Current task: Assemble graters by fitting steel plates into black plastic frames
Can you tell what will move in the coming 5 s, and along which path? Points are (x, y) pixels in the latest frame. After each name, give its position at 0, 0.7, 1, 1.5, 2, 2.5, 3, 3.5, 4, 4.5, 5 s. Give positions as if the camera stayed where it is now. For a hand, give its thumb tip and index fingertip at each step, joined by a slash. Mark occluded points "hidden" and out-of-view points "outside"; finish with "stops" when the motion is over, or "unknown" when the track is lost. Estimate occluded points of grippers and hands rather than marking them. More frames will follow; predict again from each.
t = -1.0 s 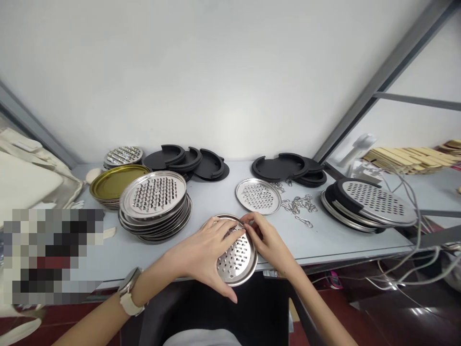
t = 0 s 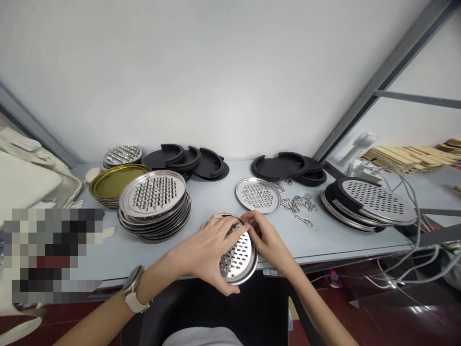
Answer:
left hand: (239, 296)/(254, 227) (240, 295)/(253, 224) (240, 295)/(253, 226) (242, 292)/(251, 233) (241, 292)/(252, 231) (243, 288)/(246, 243) (245, 289)/(249, 240) (245, 289)/(250, 239) (246, 290)/(250, 239) (244, 293)/(252, 236) (202, 270)/(211, 259)
right hand: (249, 224)/(243, 221) (248, 225)/(242, 233) (248, 226)/(239, 231) (248, 225)/(242, 225) (249, 225)/(243, 223) (248, 224)/(244, 222) (248, 224)/(244, 221) (248, 224)/(244, 222) (248, 224)/(244, 222) (245, 224)/(245, 221) (240, 228)/(243, 223)

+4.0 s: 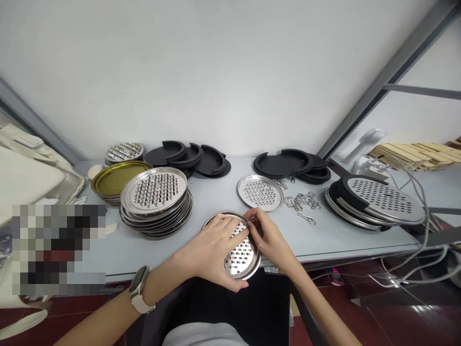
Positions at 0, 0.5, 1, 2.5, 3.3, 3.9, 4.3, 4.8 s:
round steel grater plate with raised teeth: (232, 247) (231, 246) (227, 244) (227, 239) stops
round steel grater plate with raised teeth: (154, 190) (154, 190) (154, 190) (154, 190) (155, 190) (151, 176) (150, 188) (152, 194)
left hand: (247, 287)/(252, 236) (246, 290)/(254, 234) (203, 267)/(212, 257) (204, 264)/(213, 254) (155, 215)/(157, 213) (135, 212)/(137, 210) (142, 213)/(147, 210) (150, 221)/(155, 213)
right hand: (250, 222)/(246, 220) (247, 222)/(247, 219) (242, 226)/(245, 221) (243, 224)/(245, 220) (246, 221)/(244, 219) (245, 222)/(243, 219) (248, 220)/(247, 218) (261, 215)/(257, 211)

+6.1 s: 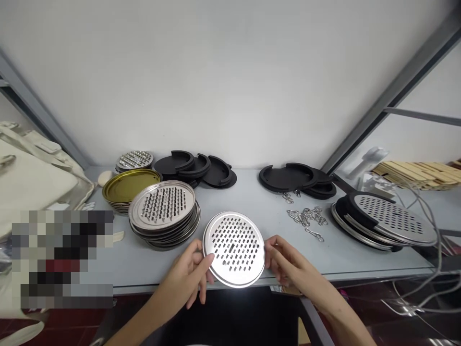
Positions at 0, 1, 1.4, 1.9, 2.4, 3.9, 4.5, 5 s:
round perforated steel plate: (234, 249) (233, 248) (234, 244) (233, 238) stops
left hand: (214, 252)/(207, 260) (213, 252)/(202, 264) (213, 255)/(204, 263) (221, 270)/(215, 254) (225, 269)/(217, 233) (219, 268)/(231, 252) stops
right hand: (266, 243)/(267, 257) (259, 242)/(265, 254) (260, 241)/(259, 240) (259, 234)/(261, 224) (255, 243)/(254, 222) (250, 271)/(250, 233) (252, 267)/(248, 232) (251, 277)/(250, 234)

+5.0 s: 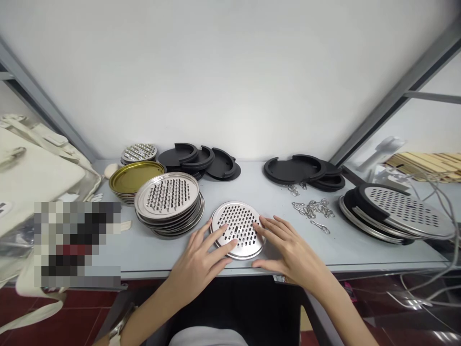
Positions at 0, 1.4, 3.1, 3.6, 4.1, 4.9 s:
round perforated steel plate: (238, 230) (238, 227) (327, 241) (277, 226) (260, 237) (264, 232)
round black plastic frame: (177, 155) (177, 155) (253, 219) (242, 249) (246, 245) (250, 239)
left hand: (225, 258)/(236, 243) (210, 226)/(219, 222) (239, 228)/(242, 223) (232, 230)/(238, 228) (235, 228)/(237, 219) (241, 271)/(231, 242)
right hand: (255, 266)/(254, 225) (246, 207)/(257, 219) (340, 215)/(329, 216) (297, 207)/(286, 206) (279, 222)/(277, 217) (280, 221)/(278, 213)

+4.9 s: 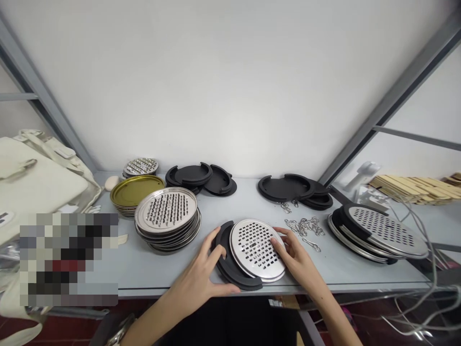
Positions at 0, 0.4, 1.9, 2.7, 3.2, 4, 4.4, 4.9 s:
round perforated steel plate: (258, 249) (253, 248) (245, 254) (240, 251) (235, 234) stops
round black plastic frame: (244, 256) (242, 253) (240, 257) (237, 254) (233, 237) stops
left hand: (235, 289)/(226, 259) (231, 281)/(221, 235) (236, 297)/(218, 229) (235, 293)/(219, 230) (224, 266)/(222, 237) (219, 263)/(226, 243) stops
right hand: (273, 238)/(271, 230) (268, 240)/(265, 227) (269, 273)/(263, 236) (256, 270)/(256, 237) (260, 248)/(260, 239) (296, 231)/(297, 227) (293, 224)/(294, 226) (288, 222)/(287, 227)

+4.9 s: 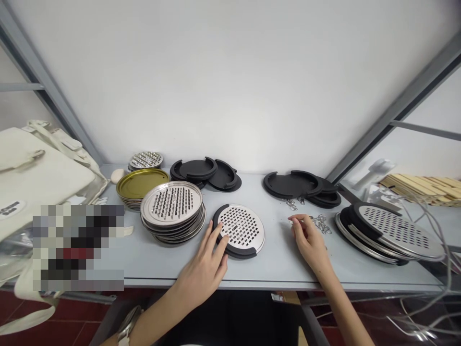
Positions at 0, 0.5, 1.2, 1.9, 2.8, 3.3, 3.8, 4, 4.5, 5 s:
round perforated steel plate: (240, 229) (239, 229) (247, 220) hidden hidden hidden hidden hidden hidden hidden
round black plastic frame: (238, 232) (237, 232) (244, 229) (244, 240) (244, 228) (236, 240) (240, 239) stops
small metal hook clip: (292, 221) (290, 229) (286, 244) (275, 222) (285, 218) (268, 217) (265, 220) (264, 221) (262, 224) (262, 224)
left hand: (224, 257)/(231, 238) (224, 257)/(228, 235) (226, 246)/(225, 233) (233, 234)/(224, 223) (258, 221)/(256, 219) (250, 233)/(250, 234) (257, 231)/(255, 230) stops
right hand: (295, 219)/(294, 223) (259, 213)/(259, 225) (277, 219)/(263, 232) (275, 226)/(268, 220) (276, 213)/(278, 217) (269, 219)/(268, 219) (266, 221)/(264, 227) (266, 222)/(266, 227) (266, 227)/(266, 234) (267, 228)/(269, 238)

